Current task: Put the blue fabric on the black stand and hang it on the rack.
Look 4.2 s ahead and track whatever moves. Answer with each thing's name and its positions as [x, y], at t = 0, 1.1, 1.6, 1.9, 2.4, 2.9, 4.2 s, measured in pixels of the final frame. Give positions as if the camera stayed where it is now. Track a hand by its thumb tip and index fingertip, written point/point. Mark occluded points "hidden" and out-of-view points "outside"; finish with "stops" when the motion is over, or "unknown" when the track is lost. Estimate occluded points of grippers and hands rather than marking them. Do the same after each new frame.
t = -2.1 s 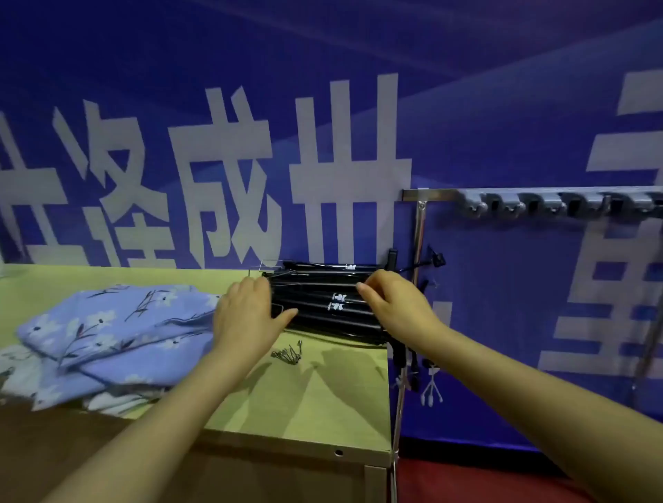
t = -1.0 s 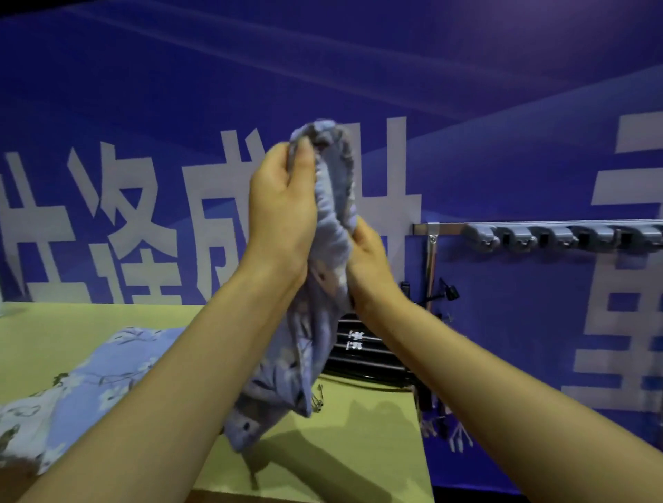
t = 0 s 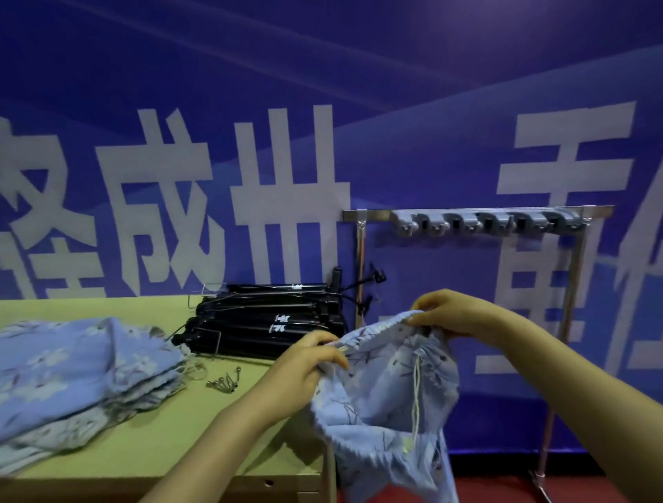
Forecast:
blue floral drawstring bag: [388, 410] [291, 436] [294, 436] [319, 417] [371, 421] [355, 440] [316, 427]
left hand: [310, 366]/[348, 361] [227, 393]/[254, 384] [224, 398]/[252, 385] [268, 373]/[291, 334] [315, 363]/[337, 327] [282, 383]/[306, 347] [244, 389]/[268, 366]
right hand: [405, 321]/[411, 330] [239, 366]/[228, 368] [241, 355]/[242, 353] [285, 323]/[284, 327] [402, 397]/[393, 380] [358, 408]/[370, 402] [279, 354]/[290, 348]

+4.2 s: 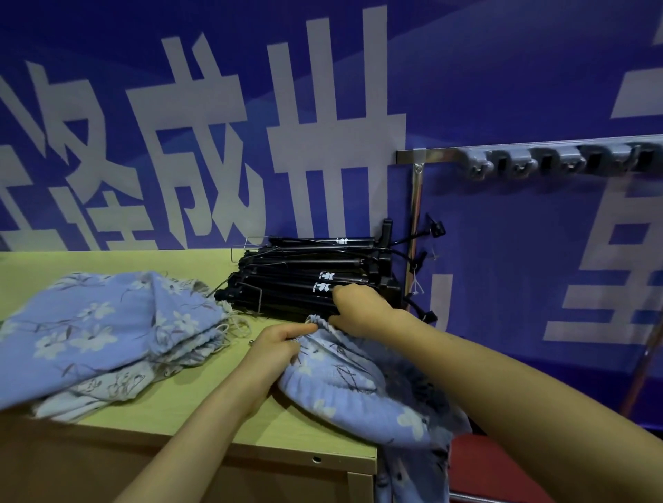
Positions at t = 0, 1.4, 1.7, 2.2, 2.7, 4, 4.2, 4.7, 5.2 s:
blue floral drawstring bag: [373, 399] [498, 419] [455, 399] [453, 412] [466, 401] [452, 402] [487, 407] [454, 396] [444, 416]
black hand pump with hose: [311, 302] [465, 291] [520, 261] [494, 271] [424, 292] [401, 306] [414, 306] [443, 296] [468, 319]
left hand: [293, 351]/[318, 327] [456, 267]/[446, 299] [419, 336]/[415, 315] [428, 334]/[445, 288] [448, 304]/[460, 271] [418, 329]/[410, 290] [427, 330]/[412, 286] [423, 300]/[423, 285] [420, 287]/[428, 278]
right hand: [330, 315]/[342, 309] [477, 282]/[463, 297] [528, 247]/[538, 251] [481, 272]/[501, 271] [435, 328]/[437, 306] [505, 284]/[501, 303] [525, 277]/[514, 293] [535, 285]/[529, 300] [512, 346]/[516, 349]

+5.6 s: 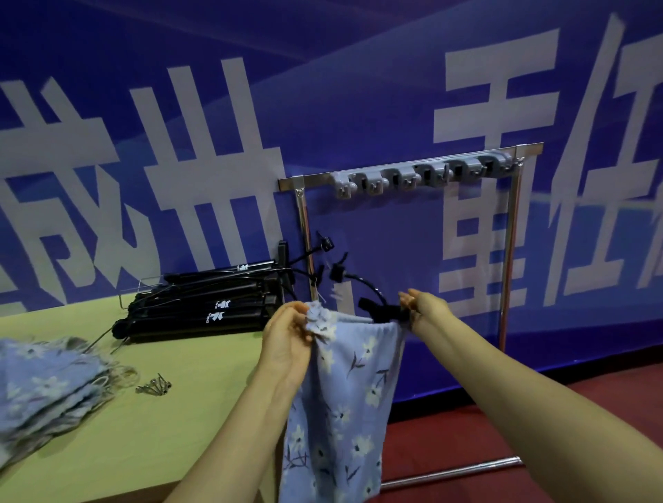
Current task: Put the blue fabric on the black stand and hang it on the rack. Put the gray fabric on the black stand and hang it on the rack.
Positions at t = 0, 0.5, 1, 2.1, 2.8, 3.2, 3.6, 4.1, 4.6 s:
blue floral drawstring bag: [340, 404] [392, 393] [363, 407] [368, 295] [367, 302] [377, 276] stops
blue floral drawstring bag: [41, 379] [41, 379] [41, 379] [41, 379] [41, 379] [41, 379] [41, 379] outside outside
black hand pump with hose: [381, 312] [350, 332] [346, 326] hidden [328, 286] [328, 289] stops
left hand: [304, 319]/[306, 313] [320, 335]/[324, 340] [345, 293]/[334, 289] [337, 192]/[347, 199] [335, 215]/[341, 220] [266, 252]/[276, 265] [133, 342]/[116, 340] [33, 327]/[41, 353] outside
right hand: [413, 300]/[402, 296] [372, 267]/[367, 264] [357, 275]/[354, 272] [354, 185]/[353, 182] [341, 209]/[341, 210] [287, 238]/[289, 248] [179, 295]/[183, 310] [123, 334]/[132, 339] outside/[15, 305]

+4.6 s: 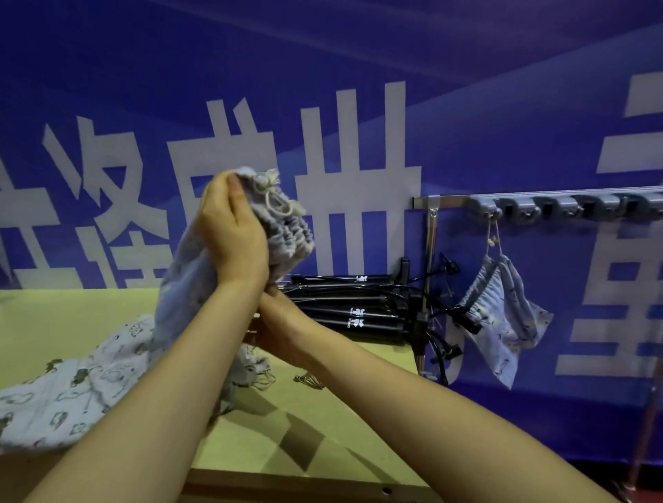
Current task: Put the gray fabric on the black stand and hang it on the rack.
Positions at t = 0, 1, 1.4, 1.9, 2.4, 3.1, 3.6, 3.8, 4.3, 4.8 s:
blue floral drawstring bag: [202, 270] [660, 397] [568, 392] [569, 422] [541, 406] [500, 448] [443, 440] [440, 433] [442, 433] [488, 436]
left hand: [227, 175]/[246, 178] [507, 258]/[502, 274] [468, 283]/[483, 293] [456, 327]/[469, 322] [428, 360]/[421, 331] [358, 390]/[380, 371] [351, 403]/[371, 385] [352, 402]/[369, 385] [352, 403]/[371, 388] [358, 379]/[383, 362]
right hand: [231, 291]/[232, 282] [569, 254]/[565, 279] [491, 311]/[509, 328] [516, 340]/[524, 347] [528, 356]/[496, 314] [354, 346]/[348, 343] [328, 370]/[327, 368] [328, 370]/[325, 370] [326, 371]/[327, 367] [368, 337]/[365, 338]

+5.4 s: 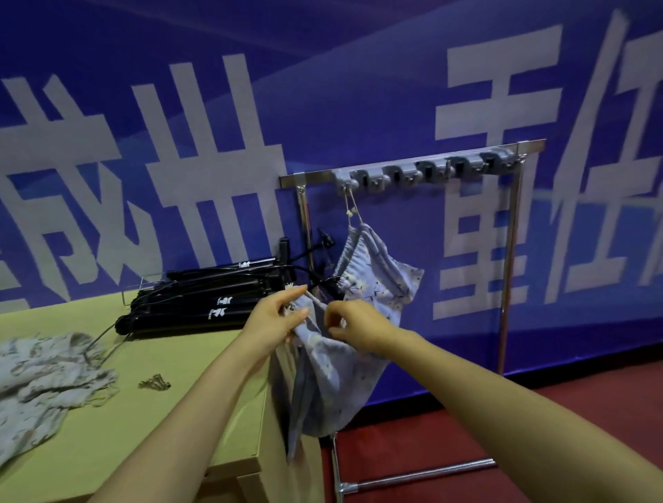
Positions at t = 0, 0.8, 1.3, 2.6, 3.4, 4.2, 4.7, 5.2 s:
blue floral drawstring bag: [331, 379] [311, 396] [291, 380] [313, 379] [302, 365] [309, 362] stops
black hand pump with hose: [197, 320] [197, 320] [206, 314] [260, 293] [322, 250] [308, 265] [345, 256] [361, 263]
left hand: [306, 308]/[306, 285] [251, 363]/[258, 329] [221, 337]/[225, 316] [243, 279]/[265, 302] [206, 303]/[256, 304] [259, 262]/[282, 286] [272, 294]/[272, 293] [266, 307]/[274, 272]
right hand: [332, 326]/[328, 326] [290, 306]/[293, 302] [258, 317]/[265, 295] [278, 294]/[287, 317] [329, 243]/[329, 251] [294, 259]/[296, 263] [333, 247]/[336, 250] [346, 261]/[355, 256]

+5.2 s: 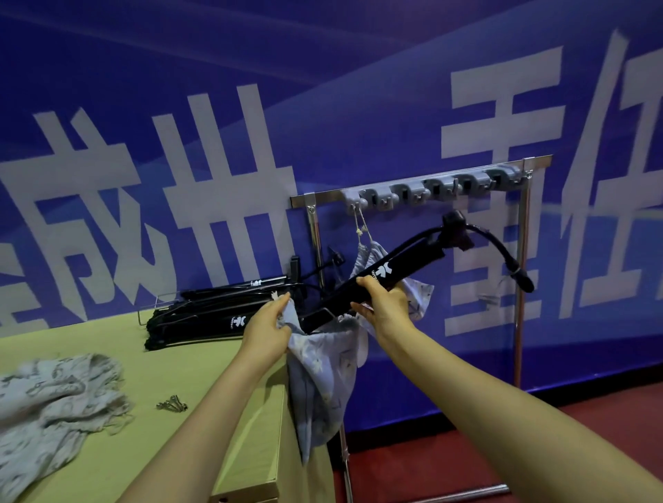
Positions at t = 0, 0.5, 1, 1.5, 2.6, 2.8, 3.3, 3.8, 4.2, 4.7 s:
blue floral drawstring bag: [321, 379] [324, 385] [326, 391] [328, 383] [358, 407] [356, 413] [348, 403] [346, 389] [349, 428] [372, 427]
black hand pump with hose: [373, 282] [359, 279] [313, 295] [296, 295] [302, 303] [298, 301] [295, 298] [280, 305] [320, 313] [342, 335]
left hand: [280, 327]/[288, 292] [308, 322]/[309, 287] [321, 320]/[324, 299] [315, 291]/[313, 289] [330, 300]/[314, 313] [326, 298]/[315, 314] [319, 294]/[307, 306] [303, 300]/[292, 314] [349, 323]/[318, 320] [363, 359]/[359, 335]
right hand: [358, 280]/[367, 275] [335, 298]/[347, 280] [310, 330]/[323, 311] [341, 342]/[347, 344] [342, 321]/[335, 315] [346, 341]/[340, 334] [345, 358]/[356, 345] [363, 316]/[362, 325] [343, 320]/[339, 319] [349, 299]/[347, 292]

